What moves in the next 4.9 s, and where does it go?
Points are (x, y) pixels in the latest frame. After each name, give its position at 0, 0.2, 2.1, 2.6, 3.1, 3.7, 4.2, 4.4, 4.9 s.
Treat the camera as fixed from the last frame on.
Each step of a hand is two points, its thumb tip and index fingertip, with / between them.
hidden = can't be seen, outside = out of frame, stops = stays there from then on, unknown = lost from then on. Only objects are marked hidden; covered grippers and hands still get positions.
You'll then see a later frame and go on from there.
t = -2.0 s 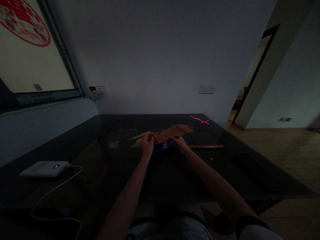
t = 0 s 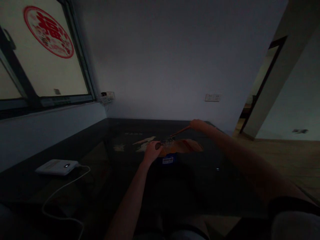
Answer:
wooden-handled claw hammer: (179, 132) (168, 131) hidden (145, 137) (149, 138) stops
left hand: (161, 146)/(161, 143) (161, 146)/(161, 143) (130, 140)/(128, 137) (131, 140)/(130, 137) (140, 138)/(140, 135) (162, 144)/(162, 143) (163, 143)/(163, 145) (164, 143)/(163, 145) unknown
right hand: (187, 125)/(187, 122) (171, 124)/(171, 120) unknown

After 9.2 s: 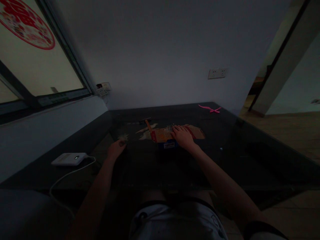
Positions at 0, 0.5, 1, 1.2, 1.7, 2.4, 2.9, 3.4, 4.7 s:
left hand: (126, 145)/(125, 144) (133, 142)/(134, 141) (131, 141)/(134, 140) (144, 132)/(147, 131) (170, 129)/(170, 129) (136, 132)/(135, 132) (130, 138)/(129, 139) (128, 140)/(127, 140) (172, 123)/(172, 124)

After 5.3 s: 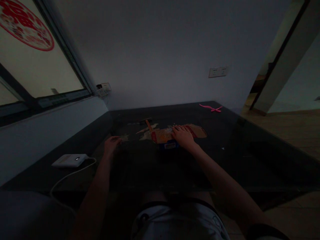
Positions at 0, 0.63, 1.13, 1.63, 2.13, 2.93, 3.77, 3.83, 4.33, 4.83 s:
left hand: (121, 138)/(120, 137) (122, 144)/(122, 143) (121, 145)/(122, 145) (124, 145)/(124, 144) (135, 145)/(136, 141) (131, 143)/(134, 141) (129, 143)/(133, 140) (129, 141)/(133, 137) (173, 143)/(177, 126) (170, 143)/(175, 126)
right hand: (173, 133)/(173, 128) (173, 133)/(173, 128) (173, 132)/(171, 128) (173, 132)/(172, 130) (173, 132)/(172, 130) (172, 131)/(172, 131) (173, 131)/(172, 130) (174, 129)/(173, 129) (179, 152)/(176, 155) (178, 152)/(175, 154)

